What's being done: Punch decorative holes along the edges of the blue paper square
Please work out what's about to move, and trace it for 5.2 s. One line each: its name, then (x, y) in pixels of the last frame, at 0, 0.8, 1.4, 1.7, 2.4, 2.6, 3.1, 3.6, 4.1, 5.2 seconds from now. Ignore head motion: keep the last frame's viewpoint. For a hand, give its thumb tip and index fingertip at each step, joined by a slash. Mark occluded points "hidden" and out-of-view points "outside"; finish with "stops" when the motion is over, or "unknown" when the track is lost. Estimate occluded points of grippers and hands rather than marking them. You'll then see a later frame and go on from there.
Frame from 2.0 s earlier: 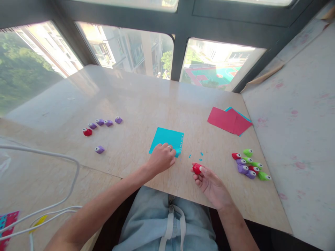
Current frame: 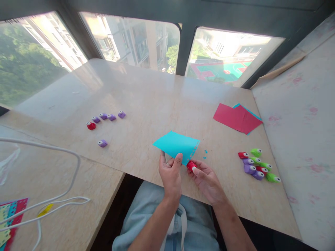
left hand: (182, 153)/(165, 145) (181, 154)/(162, 147) (184, 156)/(164, 147) (188, 158)/(167, 148) (193, 166)/(176, 150) (193, 166)/(183, 157) (188, 166)/(184, 165) (187, 163)/(188, 169) (188, 165)/(192, 171) (190, 165)/(193, 168)

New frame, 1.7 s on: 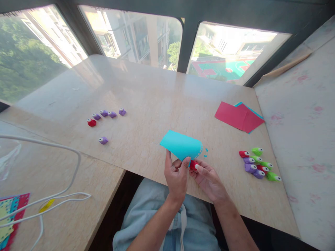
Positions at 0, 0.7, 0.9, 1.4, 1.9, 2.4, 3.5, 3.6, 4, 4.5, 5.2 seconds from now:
blue paper square: (181, 146) (180, 148) (178, 147) (177, 146) (179, 146) (178, 148) (177, 149) (177, 149) (176, 149) (173, 149) (170, 149)
left hand: (189, 156)/(168, 146) (193, 163)/(176, 147) (193, 164)/(184, 155) (189, 163)/(184, 162) (188, 161)/(189, 167) (189, 163)/(192, 169) (190, 163)/(193, 166) (190, 163)/(193, 166) (188, 163)/(192, 169) (186, 162)/(188, 168) (182, 161)/(184, 166)
right hand: (197, 166)/(193, 160) (200, 165)/(194, 161) (200, 164)/(194, 160) (195, 167)/(192, 160) (195, 167)/(193, 159) (197, 166)/(194, 160) (196, 163)/(194, 158) (196, 163)/(194, 158) (197, 164)/(194, 160) (199, 162)/(194, 159) (203, 160)/(197, 159)

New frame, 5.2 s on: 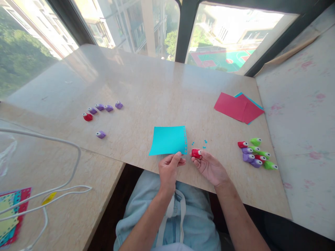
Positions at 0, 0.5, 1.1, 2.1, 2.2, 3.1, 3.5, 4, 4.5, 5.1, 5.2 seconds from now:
blue paper square: (169, 141) (168, 140) (170, 138) (172, 139) (172, 139) (170, 140) (160, 139) (158, 139) (160, 141) (170, 154) (167, 152)
red craft punch: (196, 153) (205, 154) (212, 153) (258, 171) (257, 172) (257, 174) stops
left hand: (180, 152)/(183, 158) (179, 152)/(181, 158) (179, 151)/(179, 158) (179, 153)/(178, 159) (179, 153)/(178, 160) (177, 151)/(179, 158) (165, 152)/(171, 158) (164, 153)/(170, 158) (169, 154)/(175, 160) (154, 151)/(165, 146) (160, 152)/(164, 147)
right hand: (202, 151)/(196, 151) (210, 151)/(201, 152) (217, 150)/(207, 149) (255, 170)/(256, 169) (255, 172)/(257, 170) unknown

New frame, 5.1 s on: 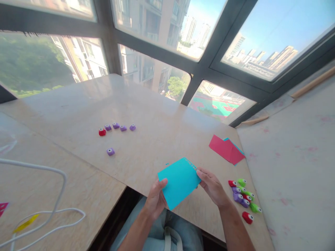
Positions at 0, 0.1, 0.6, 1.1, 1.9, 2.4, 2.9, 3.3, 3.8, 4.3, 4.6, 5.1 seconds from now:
blue paper square: (180, 182) (176, 180) (166, 171) (169, 171) (169, 167) (170, 170) (169, 171) (170, 173) (174, 177) (170, 165) stops
purple craft punch: (110, 151) (110, 151) (110, 151) (110, 151) (117, 158) (146, 150) (193, 165) (196, 168) (195, 171) (195, 169) (192, 167) (192, 168)
left hand: (167, 177)/(173, 174) (171, 179)/(171, 174) (165, 172)/(166, 172) (163, 173)/(163, 175) (163, 173)/(166, 173) (166, 174)/(164, 174) (169, 175)/(165, 175) (172, 178)/(166, 178) (172, 178)/(166, 176) (168, 173)/(164, 174) (168, 172)/(166, 174) (169, 172)/(166, 172)
right hand: (198, 171)/(195, 179) (198, 168)/(191, 176) (174, 150)/(173, 152) (129, 156)/(125, 152) (114, 163)/(116, 159) (140, 151)/(144, 150) (197, 159)/(190, 159) (200, 166)/(196, 163) (200, 169)/(194, 165) (199, 169)/(195, 163) (196, 168)/(193, 163) (196, 167)/(191, 163)

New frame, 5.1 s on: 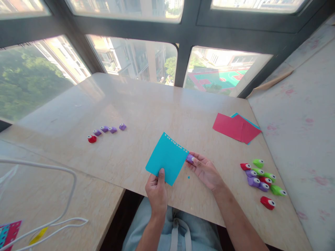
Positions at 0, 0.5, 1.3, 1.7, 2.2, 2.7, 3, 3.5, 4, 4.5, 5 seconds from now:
blue paper square: (167, 158) (166, 158) (166, 158) (167, 158) (168, 159) (167, 159) (169, 159) (170, 162) (160, 159) (164, 162) (165, 163)
purple craft punch: (191, 159) (191, 158) (190, 158) (190, 159) (190, 159) (189, 159) (190, 158) (191, 158) (193, 163) (190, 164) (189, 166)
left hand: (163, 169)/(163, 167) (162, 169)/(162, 167) (162, 168)/(163, 168) (162, 169)/(163, 168) (163, 170)/(163, 169) (164, 171)/(163, 168) (164, 172)/(164, 171) (165, 173)/(167, 181) (157, 170)/(154, 166) (159, 172)/(158, 170) (159, 172)/(159, 172)
right hand: (193, 158)/(189, 153) (194, 158)/(190, 153) (193, 158)/(189, 153) (193, 158)/(190, 153) (193, 159)/(191, 153) (191, 160)/(190, 153) (191, 160)/(191, 153) (190, 163)/(192, 153) (189, 170)/(193, 160) (187, 171)/(190, 159) (191, 171)/(190, 158)

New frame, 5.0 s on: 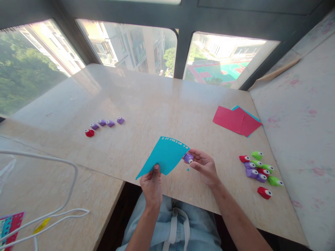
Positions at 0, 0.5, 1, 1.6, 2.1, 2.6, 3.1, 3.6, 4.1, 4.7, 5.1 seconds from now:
purple craft punch: (188, 158) (188, 156) (188, 155) (189, 154) (189, 154) (188, 154) (190, 152) (191, 151) (192, 152) (190, 152) (189, 151)
left hand: (158, 165)/(158, 164) (159, 164)/(159, 162) (159, 165)/(159, 166) (159, 165)/(159, 163) (159, 165)/(160, 163) (162, 166)/(164, 167) (165, 168)/(166, 174) (167, 168)/(166, 168) (166, 168)/(166, 168) (169, 171)/(171, 175) (173, 174)/(172, 177)
right hand: (189, 163)/(189, 151) (191, 160)/(189, 149) (190, 158)/(189, 148) (190, 158)/(189, 148) (190, 158)/(189, 148) (190, 157)/(190, 147) (193, 153)/(191, 146) (193, 153)/(192, 145) (194, 152)/(190, 146) (193, 151)/(188, 147) (190, 149)/(187, 147)

